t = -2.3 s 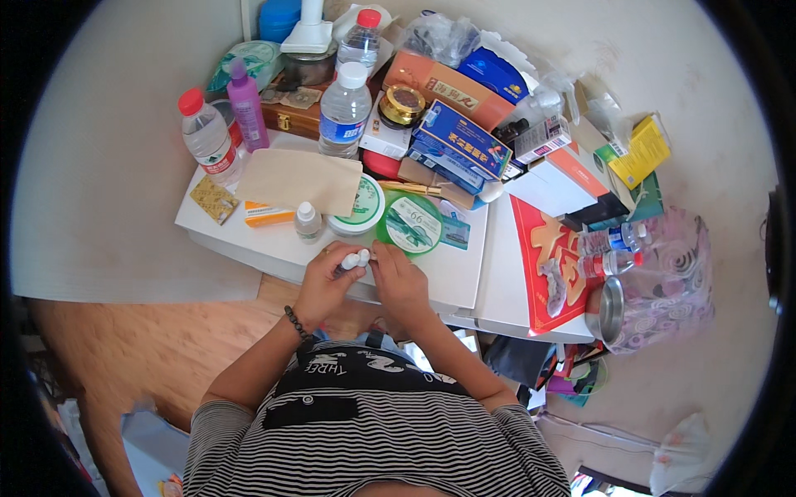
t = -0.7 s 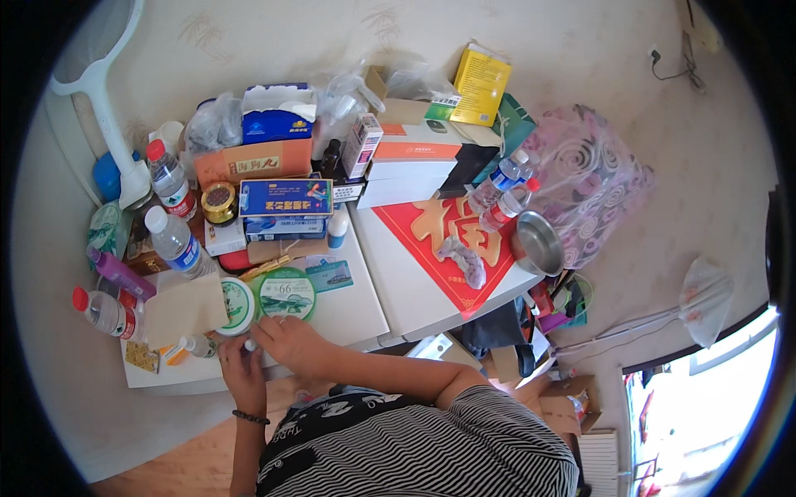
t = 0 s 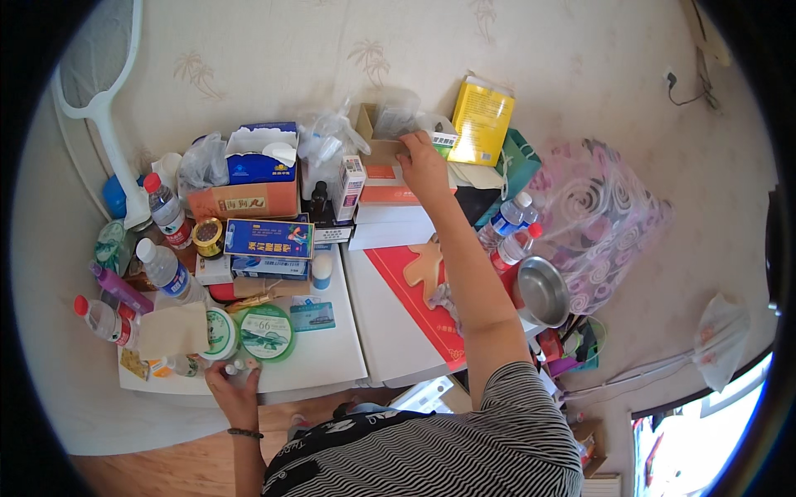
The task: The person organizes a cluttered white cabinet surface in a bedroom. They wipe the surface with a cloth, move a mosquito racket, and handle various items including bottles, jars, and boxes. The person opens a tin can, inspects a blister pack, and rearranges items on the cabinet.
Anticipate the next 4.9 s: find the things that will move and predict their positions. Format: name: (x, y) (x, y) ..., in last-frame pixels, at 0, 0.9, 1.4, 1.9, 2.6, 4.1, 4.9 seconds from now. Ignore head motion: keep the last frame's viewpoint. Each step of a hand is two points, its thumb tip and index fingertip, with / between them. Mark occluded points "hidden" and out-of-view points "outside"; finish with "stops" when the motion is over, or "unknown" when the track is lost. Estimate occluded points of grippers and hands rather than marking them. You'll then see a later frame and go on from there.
open brown cardboard box with packets: (392, 127) (361, 219) (132, 382) (115, 376) (120, 348) (132, 359) (132, 359)
small open green-and-white box: (443, 139) (443, 139) (443, 139) (443, 139) (443, 139) (451, 215) (428, 253)
tall white-and-purple carton: (350, 186) (350, 186) (350, 186) (350, 186) (350, 186) hidden (331, 183)
left hand: (256, 374)/(224, 362) (262, 368)/(230, 361) (157, 455)/(133, 425) (132, 402)/(114, 393) (136, 385)/(119, 372) (361, 178)/(352, 155) (336, 178)/(336, 152)
right hand: (401, 157)/(402, 140) (419, 256)/(414, 242) (185, 411)/(170, 401) (147, 385)/(138, 378) (146, 400)/(142, 391) (469, 240)/(470, 234) (445, 284)/(443, 270)

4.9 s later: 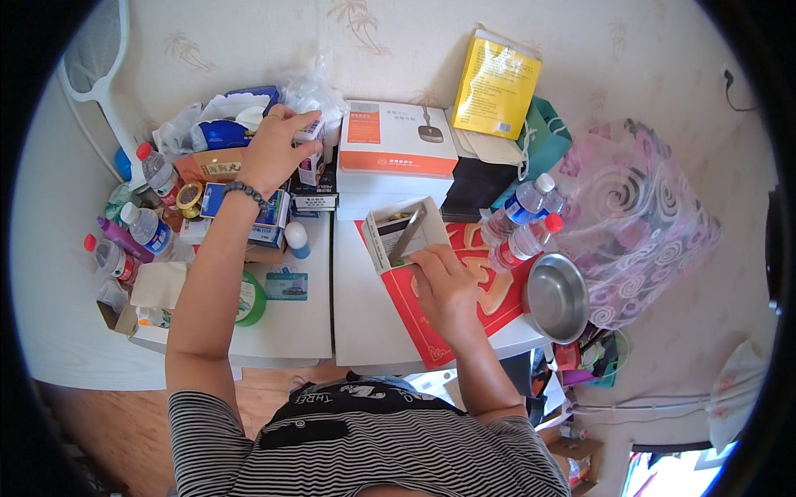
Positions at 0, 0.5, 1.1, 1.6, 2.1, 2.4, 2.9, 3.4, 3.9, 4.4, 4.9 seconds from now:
small open green-and-white box: (405, 235) (393, 238) (366, 249) (368, 262) (377, 255) (377, 253) (375, 252) (376, 257) (388, 290) (385, 292) (376, 317)
blue plastic cards: hidden hidden (356, 230) (368, 257) (377, 249) (387, 266) (390, 266) (390, 271) (441, 293) (453, 295) (443, 286)
left hand: (314, 144)/(317, 115) (359, 227)/(362, 183) (344, 251)/(347, 224) (346, 264)/(349, 234) (361, 268)/(361, 237) (355, 263)/(355, 230) (358, 268)/(356, 228) (354, 267)/(356, 235) (362, 285)/(365, 270) (361, 286)/(367, 276) (359, 300)/(365, 289)
right hand: (422, 273)/(418, 257) (410, 280)/(403, 264) (406, 263)/(392, 238) (398, 279)/(393, 271) (385, 277)/(380, 268) (407, 296)/(395, 282) (411, 298)/(401, 286) (413, 300)/(406, 291) (453, 312)/(452, 294) (464, 308)/(472, 300) (450, 300)/(448, 284)

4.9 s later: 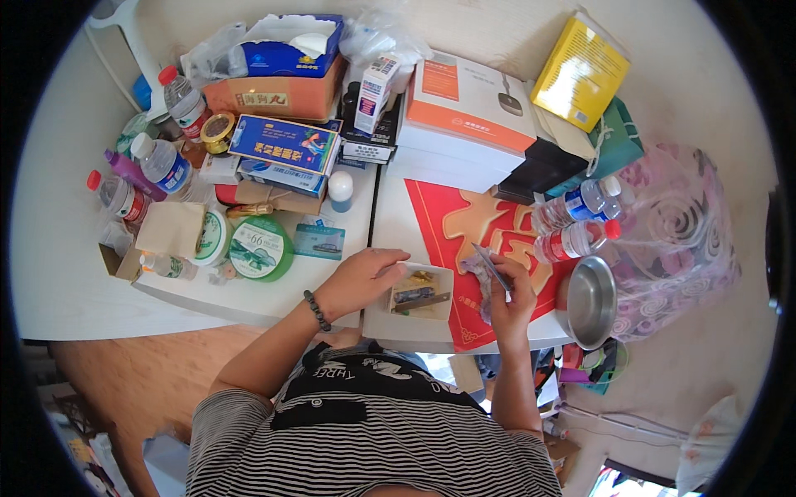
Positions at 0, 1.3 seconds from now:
blue plastic cards: (491, 268) (458, 253)
left hand: (401, 268)/(406, 255) (328, 252)/(333, 227)
right hand: (495, 283)/(499, 268) (461, 263)/(478, 251)

